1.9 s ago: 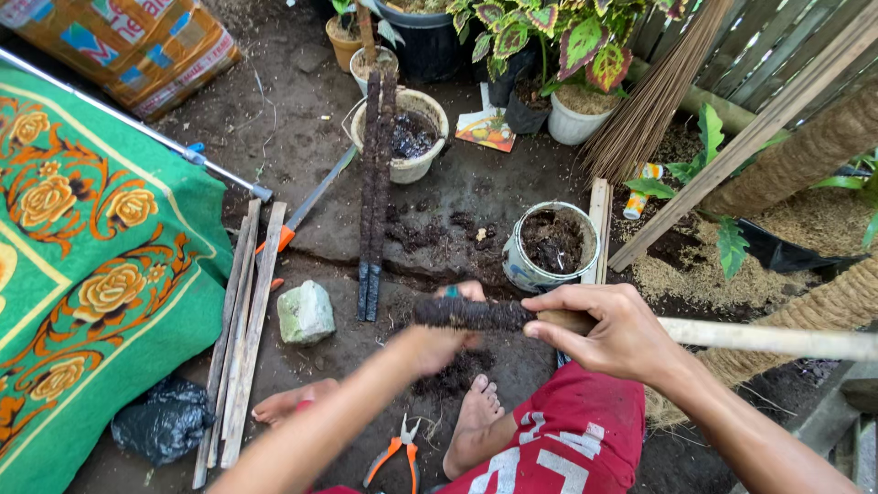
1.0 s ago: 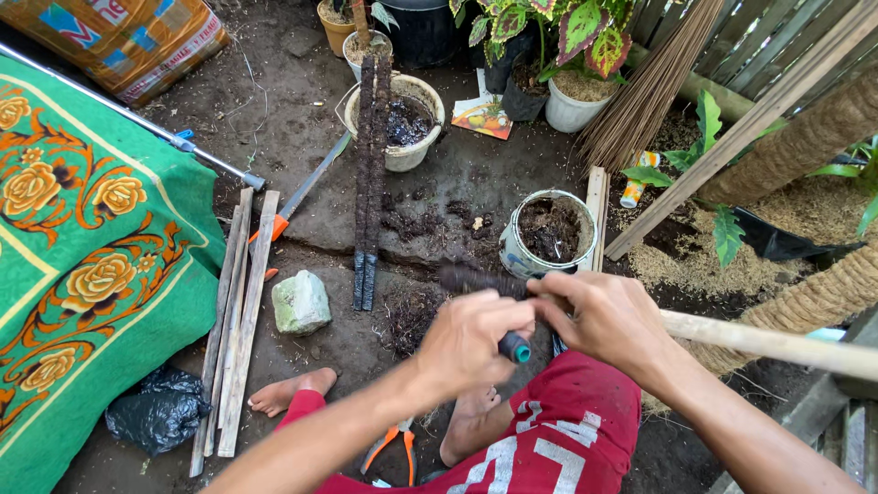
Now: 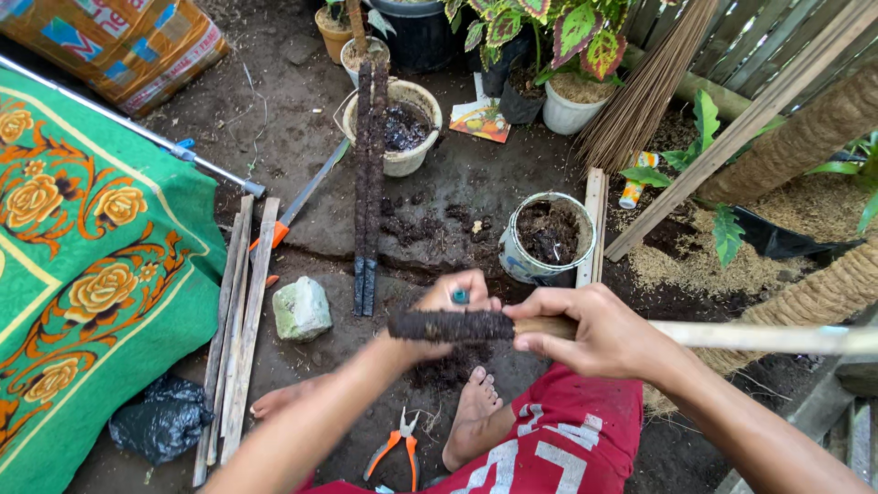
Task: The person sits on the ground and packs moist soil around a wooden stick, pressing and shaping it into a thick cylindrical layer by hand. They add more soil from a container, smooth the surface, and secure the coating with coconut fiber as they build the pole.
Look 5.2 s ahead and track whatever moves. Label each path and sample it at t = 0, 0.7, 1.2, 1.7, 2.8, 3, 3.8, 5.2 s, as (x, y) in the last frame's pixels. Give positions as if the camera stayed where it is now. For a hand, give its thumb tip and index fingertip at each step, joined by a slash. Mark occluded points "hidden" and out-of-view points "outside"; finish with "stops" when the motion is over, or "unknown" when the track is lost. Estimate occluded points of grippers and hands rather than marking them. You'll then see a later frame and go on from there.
wooden stick with soil-coated end: (664, 332) (665, 330) (663, 317) (670, 341) (554, 352) (544, 354) (506, 352) (514, 366)
black thread spool with teal core: (460, 296) (460, 300) (485, 311) (507, 349) (445, 315) (426, 303) (385, 336) (447, 385)
left hand: (501, 299)/(479, 305) (498, 306)/(481, 305) (506, 322)/(483, 310) (525, 354)/(508, 350) (473, 311)/(469, 308) (457, 302)/(456, 303) (425, 331)/(429, 330) (453, 401)/(461, 385)
right hand: (522, 346)/(511, 321) (523, 346)/(519, 318) (534, 355)/(524, 333) (534, 318)/(530, 299) (567, 257)/(524, 275) (524, 270)/(502, 270) (471, 286)/(468, 302) (474, 303)/(478, 316)

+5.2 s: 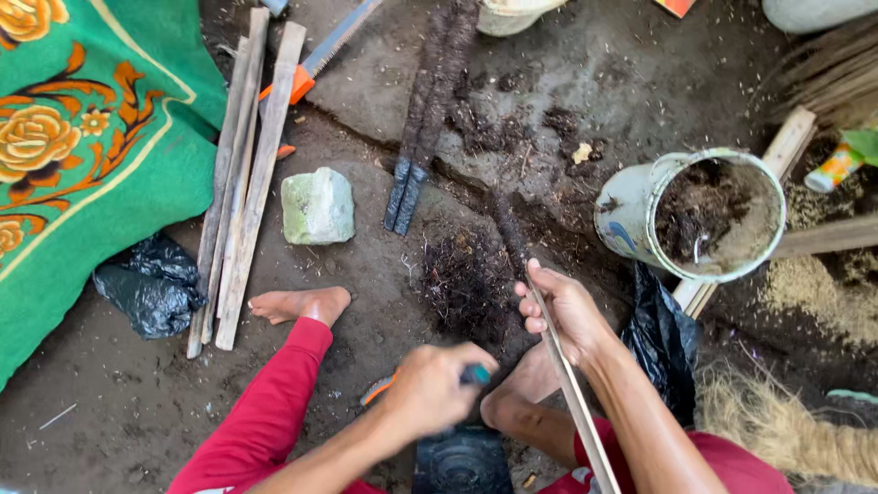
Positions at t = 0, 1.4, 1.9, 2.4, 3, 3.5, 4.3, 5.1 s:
wooden stick with soil-coated end: (558, 357) (569, 359) (564, 362) (559, 362) (555, 363) (561, 364) (565, 363) (550, 376)
black thread spool with teal core: (475, 373) (390, 315) stops
left hand: (474, 381)/(489, 364) (467, 282)/(459, 273) (464, 298)/(460, 279) (466, 299)/(467, 283) (471, 278)/(465, 267) (483, 313)/(483, 307) (463, 322)/(465, 321) (483, 322)/(488, 299)
right hand: (534, 262)/(534, 278) (558, 250)/(554, 269) (551, 255)/(548, 273) (547, 253)/(545, 272) (545, 252)/(541, 270) (554, 251)/(545, 268) (557, 249)/(546, 265) (491, 297)/(503, 293)

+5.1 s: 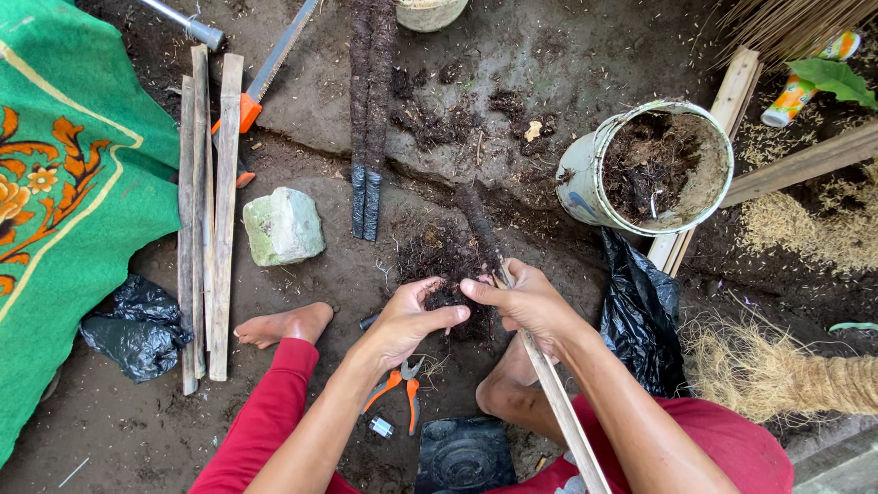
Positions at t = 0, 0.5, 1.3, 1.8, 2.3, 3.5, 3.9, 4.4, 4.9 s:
wooden stick with soil-coated end: (536, 354) (546, 357) (551, 347) (556, 341) (558, 338) (551, 335) (549, 338) (545, 332) (541, 334)
clump of dark fibrous soil: (447, 298) (458, 292) (472, 284) (489, 280) (492, 278) (485, 274) (487, 270) (488, 269) (501, 267)
left hand: (463, 311)/(467, 289) (476, 299)/(460, 278) (444, 293)/(457, 272) (430, 293)/(438, 282) (487, 274)/(498, 254) (443, 281)/(438, 269) (486, 270)/(487, 259) (472, 268)/(470, 260) (491, 260)/(488, 249)
right hand: (464, 285)/(480, 280) (480, 273)/(494, 275) (490, 275)/(509, 272) (497, 269)/(513, 265) (499, 271)/(515, 265) (491, 267)/(507, 265) (493, 263)/(503, 265) (533, 225)/(497, 258) (520, 232)/(497, 256)

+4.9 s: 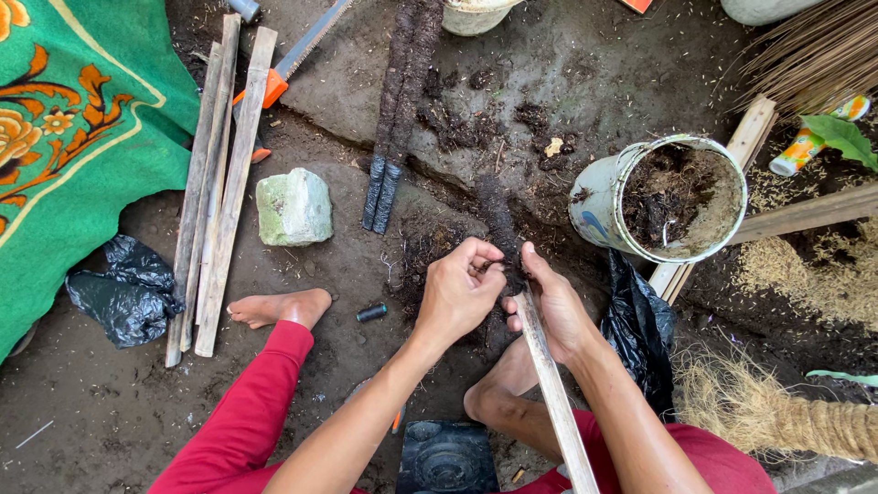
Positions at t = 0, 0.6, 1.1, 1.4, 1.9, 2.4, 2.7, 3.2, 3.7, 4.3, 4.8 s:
wooden stick with soil-coated end: (538, 346) (529, 349) (526, 348) (523, 348) (524, 352) (526, 348) (528, 347) (528, 343) (517, 343) (527, 341) (534, 345)
clump of dark fibrous soil: (506, 276) (493, 269) (496, 264) (491, 261) (487, 261) (495, 267) (491, 268) (497, 271) (491, 279) hidden hidden
left hand: (498, 267)/(495, 256) (492, 268)/(485, 250) (495, 253)/(484, 242) (493, 254)/(483, 249) (493, 256)/(469, 244) (491, 269)/(496, 250) (479, 265)/(487, 238) (488, 268)/(499, 251) (484, 275)/(489, 260) (501, 268)/(519, 233) (505, 261)/(527, 215)
right hand: (530, 244)/(503, 265) (507, 268)/(489, 274) (525, 250)/(498, 270) (508, 254)/(484, 267) (504, 262)/(488, 263) (508, 257)/(487, 270) (507, 257)/(491, 270) (517, 257)/(492, 274) (517, 256)/(502, 265) (510, 265)/(505, 254) (518, 256)/(505, 250)

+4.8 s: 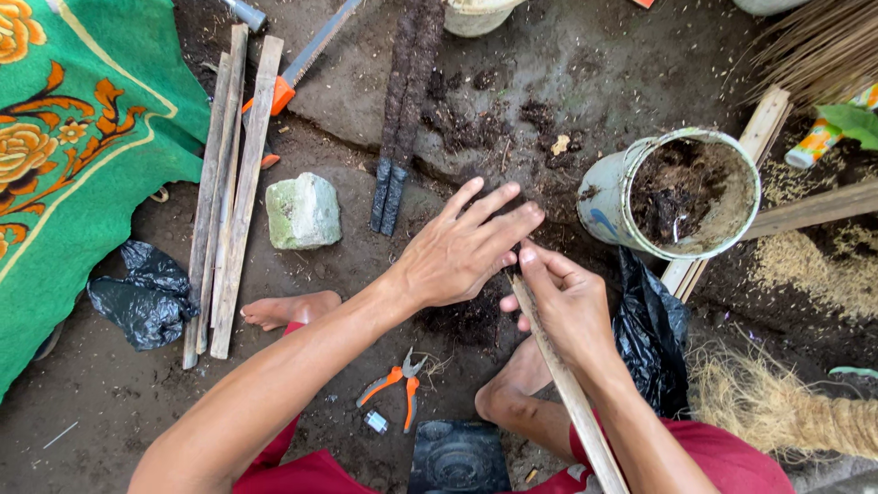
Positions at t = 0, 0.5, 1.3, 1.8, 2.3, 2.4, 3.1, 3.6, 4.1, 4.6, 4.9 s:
wooden stick with soil-coated end: (543, 344) (569, 348) (566, 351) (566, 348) (561, 339) (560, 339) (548, 338) stops
clump of dark fibrous soil: hidden hidden hidden (454, 300) (460, 288) (463, 282) (503, 256) (494, 257) (501, 268) stops
left hand: (512, 261)/(533, 214) (476, 307)/(467, 291) (492, 328)/(474, 309) (470, 295)/(472, 288) (458, 290)/(466, 285) (466, 285)/(475, 278) (510, 260)/(509, 246) (491, 259)/(484, 249) (506, 266)/(494, 262) (508, 264)/(501, 259) (502, 261)/(494, 261)
right hand: (525, 255)/(513, 249) (549, 238)/(545, 229) (546, 237)/(539, 227) (546, 238)/(539, 229) (549, 239)/(537, 227) (548, 240)/(535, 228) (537, 246)/(521, 235) (535, 243)/(521, 232) (534, 244)/(519, 232) stops

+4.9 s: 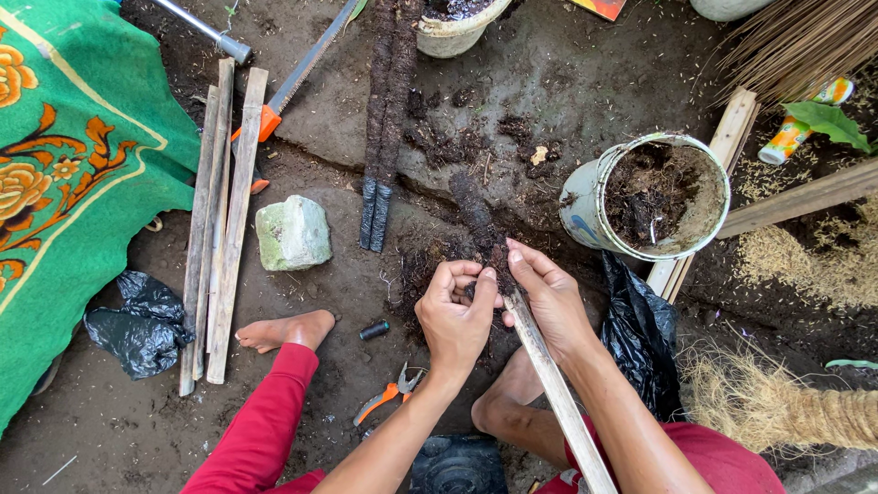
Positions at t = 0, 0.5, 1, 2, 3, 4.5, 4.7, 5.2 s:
wooden stick with soil-coated end: (534, 346) (534, 349) (534, 352) (544, 346) (558, 334) (550, 408) stops
left hand: (488, 270)/(481, 271) (487, 272)/(484, 267) (497, 271)/(489, 271) (495, 275)/(491, 268) (432, 311)/(430, 304) (488, 333)/(504, 315) (494, 335)/(499, 314) (504, 317)/(502, 306)
right hand: (514, 256)/(503, 245) (512, 258)/(499, 246) (510, 259)/(506, 249) (512, 261)/(515, 247) (537, 246)/(543, 235) (513, 339)/(531, 283) (515, 338)/(522, 296) (520, 334)/(523, 301)

